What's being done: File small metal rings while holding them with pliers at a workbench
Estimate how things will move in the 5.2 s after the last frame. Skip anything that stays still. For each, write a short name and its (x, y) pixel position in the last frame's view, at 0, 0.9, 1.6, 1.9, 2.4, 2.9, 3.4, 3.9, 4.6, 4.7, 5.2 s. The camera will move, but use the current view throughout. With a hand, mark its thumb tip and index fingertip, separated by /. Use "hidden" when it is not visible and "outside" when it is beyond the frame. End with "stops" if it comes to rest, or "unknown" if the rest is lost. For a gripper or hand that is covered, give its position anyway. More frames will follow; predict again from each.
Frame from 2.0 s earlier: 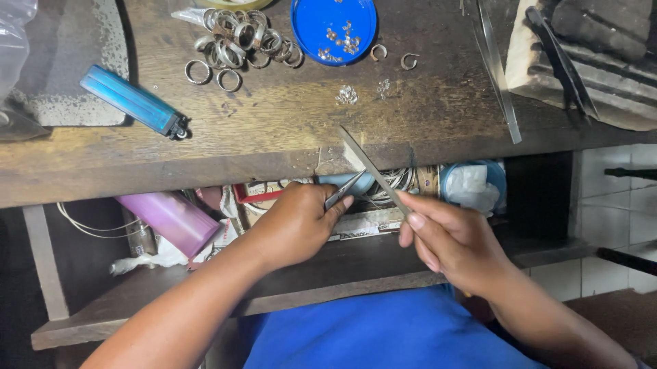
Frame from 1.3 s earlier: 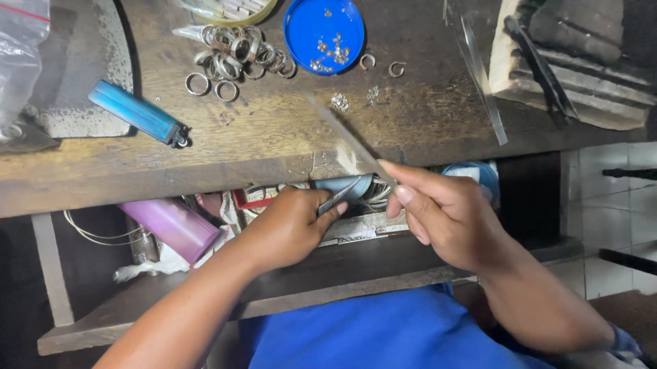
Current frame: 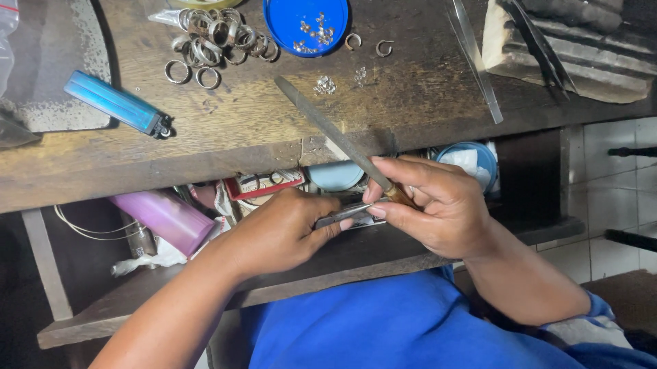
metal file with wooden handle: (345, 145) (363, 162) (375, 175) (363, 162) (334, 152) (331, 160) (330, 154) (331, 153) (397, 173) (399, 180) (367, 168)
needle-nose pliers: (338, 216) (327, 182) (327, 183) (326, 182) (333, 208) (333, 214) (335, 213) (335, 213) (324, 184) stops
left hand: (349, 227)/(332, 228) (336, 187)/(315, 206) (335, 189)/(315, 208) (332, 185)/(318, 208) (333, 217)/(321, 224) (345, 223)/(328, 228) (345, 222)/(330, 227) (346, 221)/(331, 227) (335, 190)/(313, 210) (335, 191)/(319, 204) (339, 190)/(318, 212)
right hand: (373, 212)/(378, 160) (398, 201)/(378, 171) (413, 212)/(392, 184) (405, 190)/(383, 170) (374, 202)/(361, 153) (370, 205)/(363, 161) (370, 206)/(363, 156) (369, 207)/(362, 156) (435, 209)/(413, 179) (439, 220)/(420, 190) (403, 208)/(384, 178)

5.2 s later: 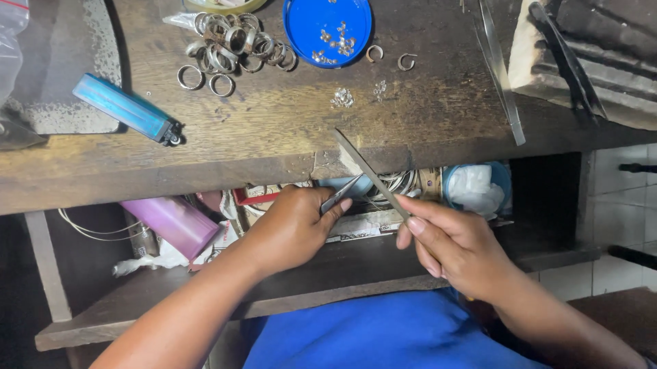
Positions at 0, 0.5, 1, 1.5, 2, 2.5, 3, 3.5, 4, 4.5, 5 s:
metal file with wooden handle: (380, 183) (374, 176) (385, 163) (369, 170) (370, 167) (366, 163) (374, 158) (373, 156) (370, 152) (410, 201) (386, 192)
needle-nose pliers: (338, 196) (338, 195) (338, 196) (339, 195) (341, 195) (340, 196) (350, 224) (352, 232) (351, 229) (335, 195) (335, 196)
left hand: (349, 204)/(327, 225) (349, 203)/(323, 225) (349, 204)/(324, 227) (350, 203)/(325, 227) (352, 204)/(324, 227) (352, 204)/(325, 227) (363, 237)/(339, 245) (366, 247)/(346, 250) (364, 242)/(346, 245) (347, 201)/(319, 222) (345, 201)/(320, 222)
right hand: (416, 227)/(397, 195) (411, 224)/(393, 191) (413, 209)/(397, 173) (403, 219)/(387, 186) (402, 216)/(387, 182) (396, 215)/(382, 181) (395, 232)/(401, 183) (394, 229)/(400, 181) (390, 228)/(397, 178) (446, 243)/(426, 211) (426, 240)/(408, 208)

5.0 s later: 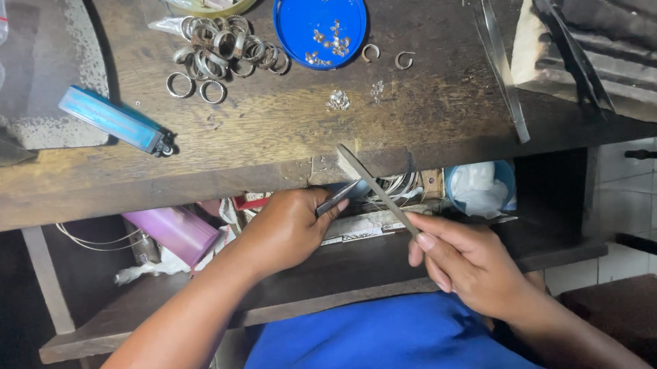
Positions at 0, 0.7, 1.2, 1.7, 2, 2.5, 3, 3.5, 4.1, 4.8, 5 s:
metal file with wooden handle: (385, 196) (392, 201) (405, 211) (413, 210) (383, 188) (373, 180) (368, 179) (366, 125) (343, 149) stops
needle-nose pliers: (334, 200) (335, 200) (336, 198) (336, 200) (336, 199) (335, 200) (334, 201) (338, 213) (342, 224) (346, 230) (345, 231)
left hand: (344, 205)/(319, 227) (345, 205)/(320, 229) (332, 209)/(326, 217) (333, 209)/(322, 217) (333, 207)/(318, 220) (345, 204)/(323, 225) (344, 207)/(321, 229) (343, 220)/(324, 231) (336, 238)/(327, 231) (357, 239)/(345, 237) (357, 239)/(346, 235)
right hand: (426, 244)/(408, 212) (434, 243)/(414, 211) (446, 254)/(427, 222) (455, 251)/(434, 219) (428, 226)/(405, 196) (414, 227)/(394, 193) (409, 226)/(391, 193) (426, 185)/(404, 143) (391, 219)/(378, 162) (387, 223)/(383, 166) (389, 222)/(383, 165)

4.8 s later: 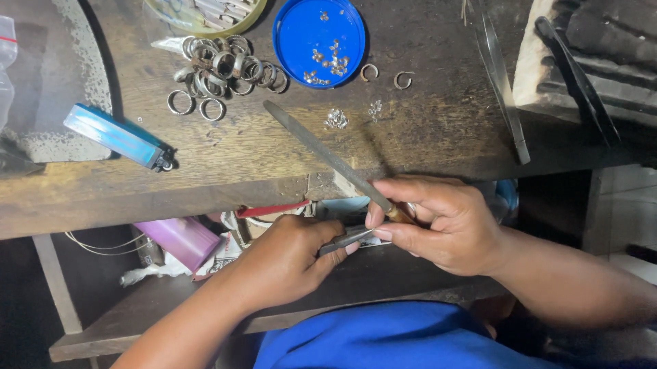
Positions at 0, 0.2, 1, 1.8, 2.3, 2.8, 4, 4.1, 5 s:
metal file with wooden handle: (341, 166) (341, 164) (398, 215) (382, 206) (386, 211) (402, 196) (384, 212) (368, 192) (358, 190)
needle-nose pliers: (342, 242) (342, 242) (337, 216) (337, 214) (337, 214) (337, 214) (336, 213) (335, 213) (341, 248)
left hand: (353, 251)/(341, 248) (353, 252)/(342, 246) (333, 225)/(318, 231) (332, 223)/(323, 236) (338, 220)/(328, 233) (343, 218)/(323, 237) (343, 219)/(325, 240) (342, 219)/(322, 240) (356, 260)/(331, 264)
right hand: (383, 237)/(378, 183) (384, 236)/(379, 181) (438, 258)/(417, 224) (420, 253)/(404, 219) (423, 257)/(404, 222) (439, 245)/(421, 211) (421, 261)/(403, 225) (404, 238)/(386, 205) (381, 247)/(388, 206)

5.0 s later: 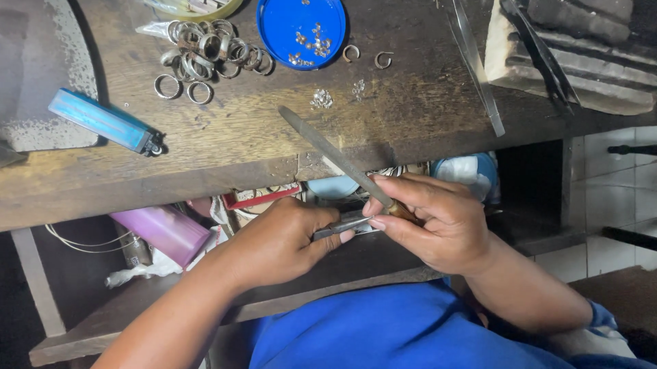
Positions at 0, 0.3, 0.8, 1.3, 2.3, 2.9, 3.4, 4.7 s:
metal file with wooden handle: (349, 167) (347, 166) (349, 169) (375, 127) (336, 92) (442, 59) (437, 74) (398, 116)
needle-nose pliers: (336, 228) (336, 231) (336, 229) (336, 229) (269, 174) (263, 189) (324, 206) (341, 199)
left hand: (350, 238)/(327, 245) (350, 242)/(332, 244) (349, 240)/(335, 243) (348, 238)/(326, 241) (304, 175)/(305, 183) (304, 186)/(296, 201) (345, 209)/(342, 201) (345, 208)/(325, 210)
right hand: (374, 222)/(379, 178) (373, 228)/(380, 178) (373, 224)/(378, 179) (390, 190)/(398, 144) (378, 139)/(375, 94) (424, 96)/(414, 55) (413, 113)/(407, 68) (375, 166)/(370, 112)

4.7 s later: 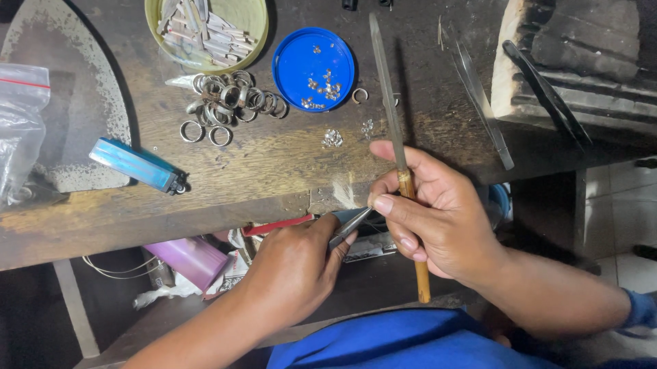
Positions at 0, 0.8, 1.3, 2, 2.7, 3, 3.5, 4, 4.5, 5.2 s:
metal file with wooden handle: (399, 154) (398, 145) (393, 143) (390, 143) (403, 158) (395, 237) (388, 239) (388, 237) (377, 174) (369, 188)
needle-nose pliers: (347, 229) (347, 238) (347, 238) (346, 235) (335, 227) (339, 230) (342, 227) (342, 228) (351, 256) (353, 270)
left hand: (351, 238)/(331, 239) (360, 248)/(337, 261) (360, 250)/(338, 260) (357, 247)/(338, 258) (349, 234)/(325, 258) (355, 234)/(334, 260) (358, 233)/(336, 263) (357, 236)/(335, 264) (365, 269)/(343, 282) (366, 289)/(353, 287)
right hand: (377, 202)/(373, 148) (381, 224)/(376, 163) (381, 227)/(376, 167) (379, 222)/(375, 163) (434, 219)/(423, 164) (431, 285)/(411, 249) (421, 289)/(405, 252) (421, 287)/(404, 251) (399, 252)/(404, 197) (391, 265)/(396, 213)

